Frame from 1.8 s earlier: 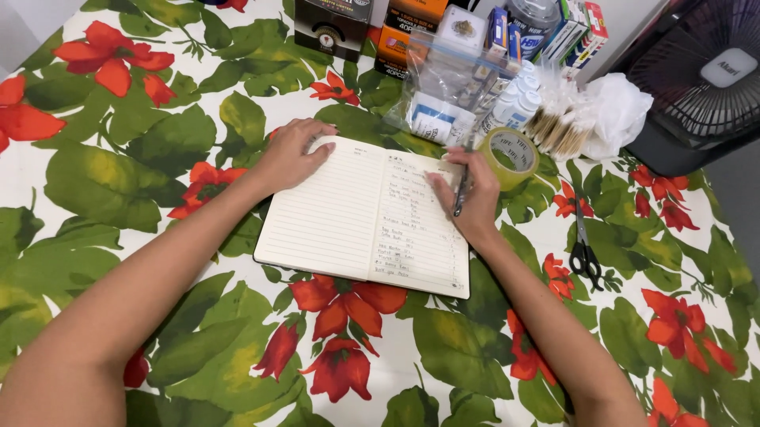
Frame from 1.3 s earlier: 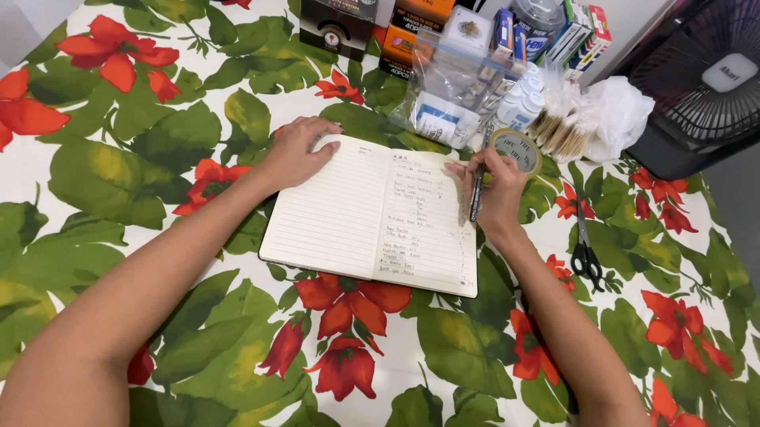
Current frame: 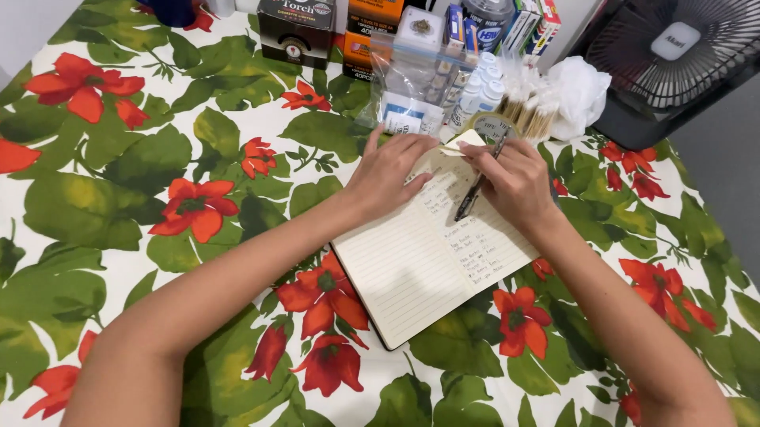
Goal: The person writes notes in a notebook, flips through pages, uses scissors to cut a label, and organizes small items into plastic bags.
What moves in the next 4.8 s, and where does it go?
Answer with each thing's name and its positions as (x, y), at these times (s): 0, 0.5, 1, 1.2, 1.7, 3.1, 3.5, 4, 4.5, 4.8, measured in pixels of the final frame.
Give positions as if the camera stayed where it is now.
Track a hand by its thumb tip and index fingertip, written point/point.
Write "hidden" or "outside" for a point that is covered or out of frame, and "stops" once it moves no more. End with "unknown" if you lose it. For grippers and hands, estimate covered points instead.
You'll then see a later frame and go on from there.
open lined notebook: (437, 231) (439, 233) (436, 238) (429, 240) (432, 245) (451, 210) (440, 224) (443, 217) stops
black pen: (479, 181) (518, 199) (479, 191) (442, 260) (469, 224) (597, 170) (459, 186) (469, 152) (490, 121) (540, 126)
yellowish tape roll: (489, 130) (489, 130) (489, 130) (489, 130) (489, 130) (591, 180) (599, 180) stops
left hand: (428, 173)/(435, 144) (411, 162)/(413, 162) (350, 252)/(366, 180) (328, 272)/(338, 165) (371, 312)/(404, 270) (406, 290)/(429, 249) (405, 289)/(424, 253) (406, 282)/(422, 252) stops
right hand: (470, 157)/(469, 161) (478, 180)/(496, 172) (468, 253)/(463, 216) (413, 269)/(416, 247) (447, 218)/(450, 194) (579, 160)/(607, 161) (436, 188)/(445, 172) (449, 145)/(463, 139) (474, 106)/(491, 103) (494, 106)/(512, 102)

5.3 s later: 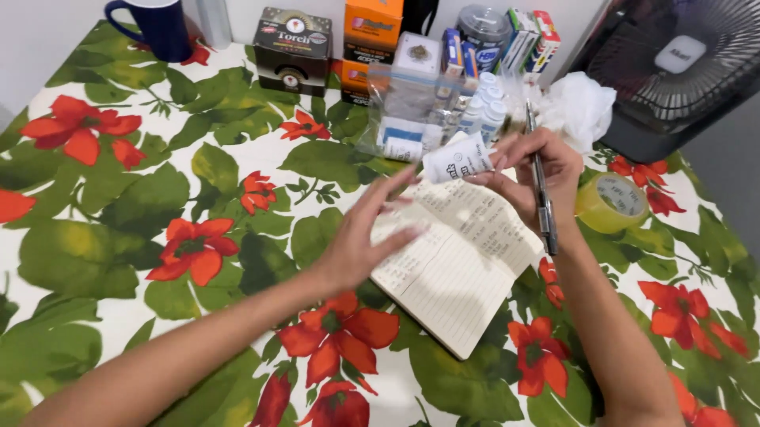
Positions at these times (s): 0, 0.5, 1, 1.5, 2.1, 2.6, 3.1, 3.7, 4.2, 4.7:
open lined notebook: (454, 235) (454, 235) (454, 235) (454, 235) (454, 235) (454, 235) (456, 234) (471, 236) stops
black pen: (540, 184) (543, 185) (547, 184) (581, 141) hidden hidden hidden hidden hidden hidden
curled white printed label: (456, 160) (460, 170) (438, 155) (426, 154) (456, 190) (423, 205) (368, 221) (422, 238) (448, 233) (458, 220)
black-handled scissors: (571, 247) (571, 247) (571, 247) (571, 247) (571, 247) (575, 254) (584, 259) (580, 257) (588, 261) (552, 275)
left hand: (426, 239)/(421, 180) (476, 185)/(463, 164) (434, 136)/(419, 123) (426, 143)/(415, 133) (459, 191)/(446, 178) (430, 192)/(426, 168) (381, 205)/(382, 195) (429, 246)/(429, 202) (454, 235)/(450, 231) (463, 222)/(470, 206)
right hand: (472, 176)/(506, 167) (478, 179)/(503, 162) (473, 182)/(495, 164) (535, 113)/(522, 136) (536, 182)/(542, 177) (581, 277)/(593, 263) (436, 347)/(449, 288) (576, 273)/(586, 262) (590, 285)/(600, 276) (545, 320)/(523, 289)

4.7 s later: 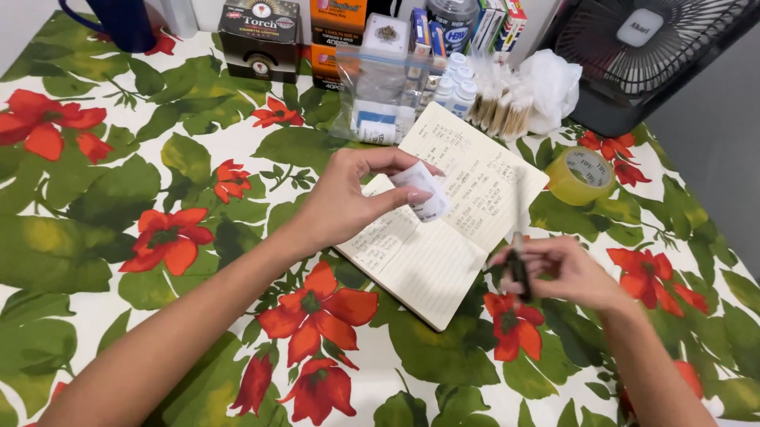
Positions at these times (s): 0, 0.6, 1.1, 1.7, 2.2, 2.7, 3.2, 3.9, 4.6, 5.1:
curled white printed label: (422, 192) (423, 201) (428, 205) (427, 209) (427, 209) (426, 209) (425, 208) (425, 209) (425, 215) (422, 218)
black-handled scissors: (519, 243) (473, 253) (473, 254) (471, 253) (469, 253) (468, 251) (467, 251) stops
left hand: (427, 194)/(433, 179) (428, 205)/(436, 161) (435, 211)/(441, 171) (435, 214)/(443, 181) (435, 214)/(443, 181) (434, 214)/(442, 179) (434, 214)/(442, 178) (433, 213)/(441, 179) (431, 219)/(438, 189) (429, 219)/(435, 192)
right hand: (516, 287)/(495, 259) (480, 314)/(453, 265) (479, 316)/(451, 269) (472, 316)/(452, 270) (471, 315)/(454, 270) (466, 311)/(454, 269) (463, 308)/(455, 268) (463, 305)/(456, 265) (461, 307)/(454, 270) (464, 304)/(456, 272)

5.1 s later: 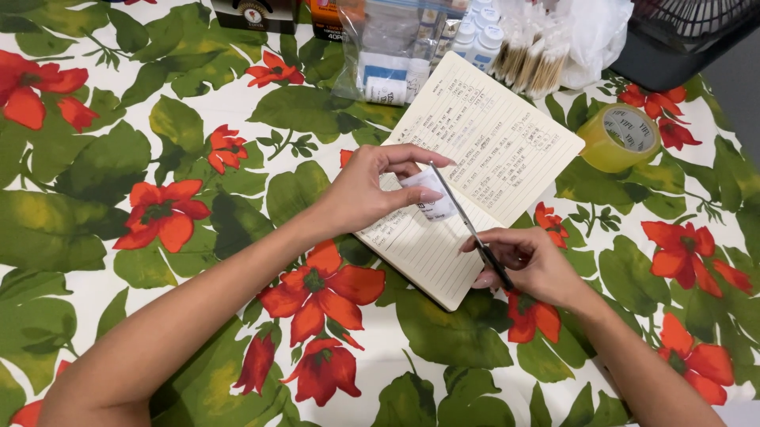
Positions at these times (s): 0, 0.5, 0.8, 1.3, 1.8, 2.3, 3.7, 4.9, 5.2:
curled white printed label: (430, 196) (447, 206) (455, 219) (449, 226) (436, 165) (422, 161) (424, 168) stops
black-handled scissors: (475, 234) (576, 225) (562, 233) (475, 183) (489, 208) (485, 228) (482, 229) (479, 231) (473, 229)
left hand: (438, 198)/(446, 165) (447, 199)/(444, 163) (450, 208)/(456, 184) (458, 251)/(436, 227) (435, 184)/(438, 176) (423, 171)/(428, 166) (426, 184)/(432, 180) stops
right hand: (475, 288)/(468, 252) (483, 253)/(508, 220) (468, 245)/(493, 216) (462, 238)/(464, 198) (499, 265)/(477, 224) (503, 291)/(460, 247) (498, 290)/(466, 254) (492, 289)/(472, 251) (485, 290)/(462, 246)

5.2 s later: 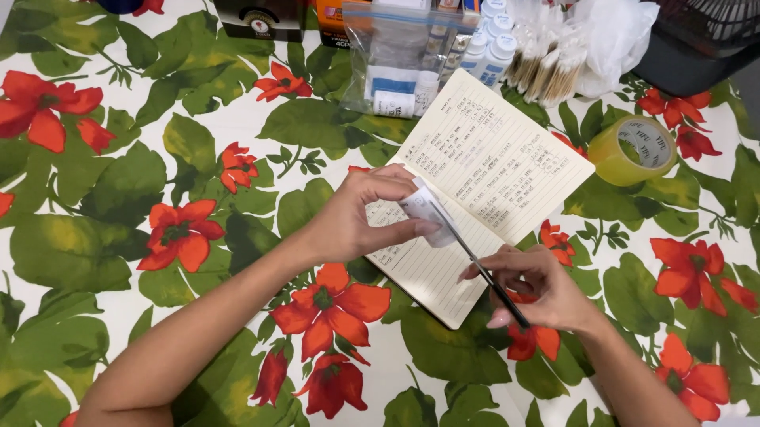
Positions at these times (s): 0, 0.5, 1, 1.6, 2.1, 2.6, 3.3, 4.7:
curled white printed label: (427, 213) (430, 220) (429, 217) (428, 214) (425, 212) (423, 210) (424, 213) (390, 201)
black-handled scissors: (477, 263) (477, 265) (475, 263) (476, 260) (476, 258) (475, 256) (473, 254) (488, 226)
left hand: (434, 227)/(435, 224) (436, 234)/(431, 231) (435, 227)/(433, 222) (435, 224)/(439, 216) (433, 222)/(437, 212) (433, 219)/(437, 210) (432, 221)/(435, 212) (397, 206)/(395, 207)
right hand: (486, 328)/(466, 277) (493, 338)/(462, 279) (486, 335)/(462, 279) (487, 332)/(465, 277) (487, 323)/(469, 273) (484, 319)/(471, 274) (480, 316)/(467, 272) (502, 257)/(481, 252)

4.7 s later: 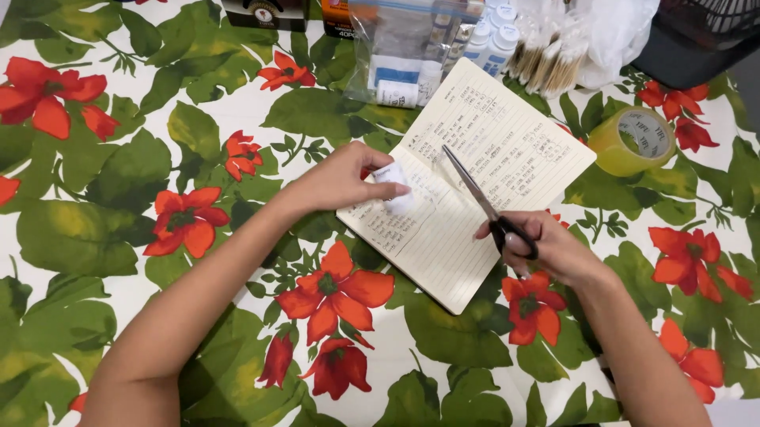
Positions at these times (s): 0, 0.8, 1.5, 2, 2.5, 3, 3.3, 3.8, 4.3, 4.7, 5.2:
curled white printed label: (393, 187) (353, 160) stops
black-handled scissors: (489, 211) (606, 268) (588, 271) stops
thin white paper strip: hidden hidden hidden hidden hidden (414, 302) (409, 304) (410, 280) (409, 279) (421, 279) (435, 278)
left hand: (400, 193)/(397, 194) (427, 213)/(427, 160) (441, 288)/(445, 216) (440, 320)/(441, 261) (404, 289)/(427, 243) (397, 284)/(426, 248) (393, 282)/(423, 249) (390, 259)/(420, 235) (415, 287)/(416, 259) (409, 287)/(393, 272) (421, 288)/(411, 288)
right hand: (503, 241)/(482, 238) (602, 291)/(614, 277) (543, 277)/(549, 246) (440, 313)/(456, 262) (424, 301)/(438, 254) (421, 296)/(420, 275) (416, 294)/(404, 281) (466, 258)/(473, 246) (510, 239)/(519, 207) (483, 273)/(484, 254) (469, 303)/(467, 305)

